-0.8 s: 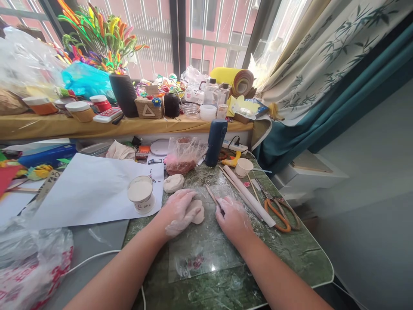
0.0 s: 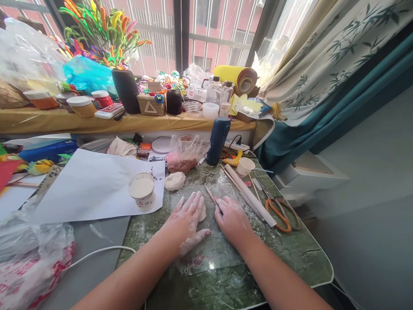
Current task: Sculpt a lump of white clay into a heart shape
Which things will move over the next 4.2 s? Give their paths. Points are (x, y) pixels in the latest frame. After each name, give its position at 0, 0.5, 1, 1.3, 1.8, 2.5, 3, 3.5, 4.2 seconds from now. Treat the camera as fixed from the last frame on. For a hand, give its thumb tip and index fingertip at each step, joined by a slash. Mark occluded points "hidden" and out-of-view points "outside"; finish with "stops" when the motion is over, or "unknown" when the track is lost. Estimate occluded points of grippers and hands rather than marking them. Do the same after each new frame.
white clay heart: (199, 212) (200, 211) (200, 210) (200, 211) (201, 212) (200, 212) (199, 209) (192, 210) (187, 207)
wooden sculpting tool: (213, 199) (208, 208) (209, 206) (207, 207) (207, 207) (205, 207) (208, 205) (199, 204) (189, 205)
left hand: (208, 230)/(206, 199) (203, 228)/(200, 199) (205, 229)/(201, 200) (205, 227)/(201, 200) (205, 228)/(200, 199) (205, 227)/(200, 200) (198, 222)/(196, 194) (189, 214)/(190, 205) (180, 215)/(181, 210)
right hand: (218, 207)/(214, 200) (213, 216)/(207, 211) (211, 215)/(206, 210) (210, 217)/(206, 211) (210, 217)/(205, 212) (210, 216)/(203, 214) (210, 215)/(203, 206) (198, 228)/(193, 207) (190, 236)/(185, 208)

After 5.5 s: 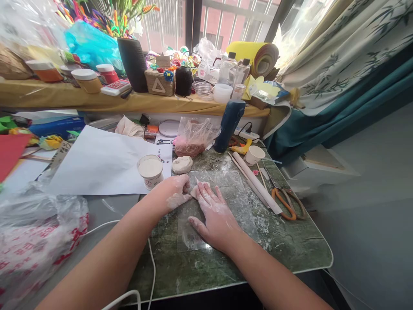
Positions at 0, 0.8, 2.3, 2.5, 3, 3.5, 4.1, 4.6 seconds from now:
white clay heart: (196, 191) (201, 192) (206, 193) stops
wooden sculpting tool: (199, 186) (212, 189) (214, 184) (217, 186) (220, 179) (220, 177) (234, 173) (214, 183)
left hand: (188, 197)/(187, 192) (197, 202)/(195, 184) (207, 194)/(210, 181) (209, 211)/(210, 177) (211, 209)/(209, 183) (199, 180)/(203, 172) (213, 206)/(210, 178) (213, 209)/(207, 178)
right hand: (191, 216)/(198, 188) (210, 199)/(211, 181) (222, 193)/(218, 188) (224, 192)/(219, 189) (229, 190)/(223, 187) (230, 189)/(224, 186) (230, 187)/(231, 180) (219, 185)/(211, 176)

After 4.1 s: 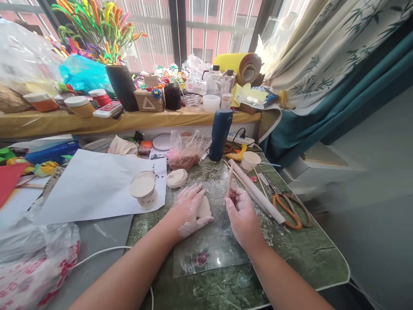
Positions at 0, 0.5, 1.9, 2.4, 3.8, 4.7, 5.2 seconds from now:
white clay heart: (203, 208) (202, 209) (204, 209) (202, 207) (184, 202) (187, 211) (196, 208)
wooden sculpting tool: (230, 183) (211, 196) (211, 200) (229, 185) (234, 195) (206, 214) (212, 200)
left hand: (211, 221)/(206, 190) (211, 224)/(204, 191) (210, 223)/(204, 194) (208, 220)/(203, 193) (174, 178)/(200, 185) (182, 181)/(210, 196) (193, 187)/(214, 196)
right hand: (226, 199)/(227, 192) (216, 197)/(208, 188) (212, 198)/(207, 199) (224, 184)/(220, 184) (227, 188)/(224, 188) (192, 205)/(189, 207) (200, 207)/(200, 202)

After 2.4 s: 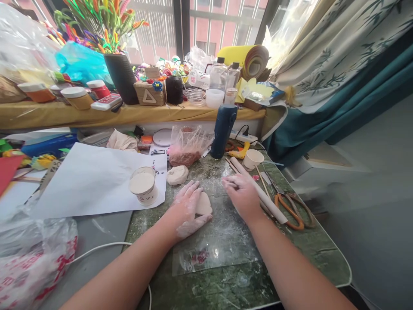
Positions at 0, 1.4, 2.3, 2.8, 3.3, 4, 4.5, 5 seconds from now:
white clay heart: (203, 205) (185, 200) (188, 209) (197, 206) (206, 192) (201, 197) stops
wooden sculpting tool: (230, 183) (236, 193) (207, 213) (213, 199) (218, 180) (213, 186) stops
left hand: (209, 217)/(204, 191) (174, 175)/(202, 182) (183, 178)/(212, 194) (194, 185)/(216, 194) (209, 194)/(204, 190) (206, 192)/(205, 194) stops
right hand: (225, 182)/(221, 181) (228, 186)/(226, 186) (192, 202)/(190, 205) (201, 205)/(201, 200) (206, 192)/(207, 188) (204, 195)/(201, 194) stops

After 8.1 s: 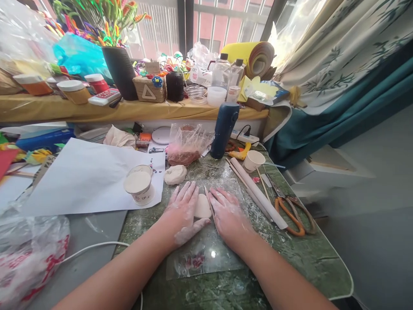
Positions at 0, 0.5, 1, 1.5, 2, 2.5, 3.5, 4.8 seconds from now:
white clay heart: (202, 207) (202, 207) (201, 208) (202, 208) (206, 201) (206, 200) (205, 196) (202, 198)
wooden sculpting tool: (210, 205) (211, 207) (209, 213) (211, 205) (214, 192) (219, 190) (223, 215) (214, 212)
left hand: (208, 221)/(200, 189) (209, 220)/(202, 189) (208, 221)/(202, 190) (201, 217)/(207, 191) (209, 209)/(206, 184) (207, 208)/(210, 187) (201, 207)/(208, 188) (206, 208)/(203, 189)
right hand: (216, 209)/(206, 194) (216, 209)/(204, 194) (212, 212)/(202, 198) (214, 212)/(207, 199) (223, 201)/(218, 189) (226, 197)/(220, 190) (223, 218)/(226, 205) (221, 227)/(214, 217)

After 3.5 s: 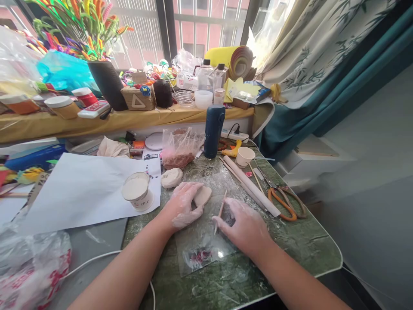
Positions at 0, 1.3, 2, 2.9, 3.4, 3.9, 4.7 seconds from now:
white clay heart: (202, 195) (199, 197) (198, 196) (200, 193) (206, 185) (205, 173) (217, 193)
wooden sculpting tool: (221, 211) (212, 209) (214, 210) (220, 200) (225, 196) (230, 194) (242, 188)
left hand: (199, 206)/(204, 187) (204, 207)/(200, 189) (204, 207)/(198, 189) (206, 202)/(199, 184) (212, 190)/(202, 176) (210, 174)/(204, 163) (222, 195)/(215, 189)
right hand: (221, 214)/(223, 201) (220, 223)/(212, 214) (223, 231)/(214, 220) (227, 215)/(220, 204) (230, 207)/(222, 197) (234, 200)/(227, 192) (244, 194)/(235, 185)

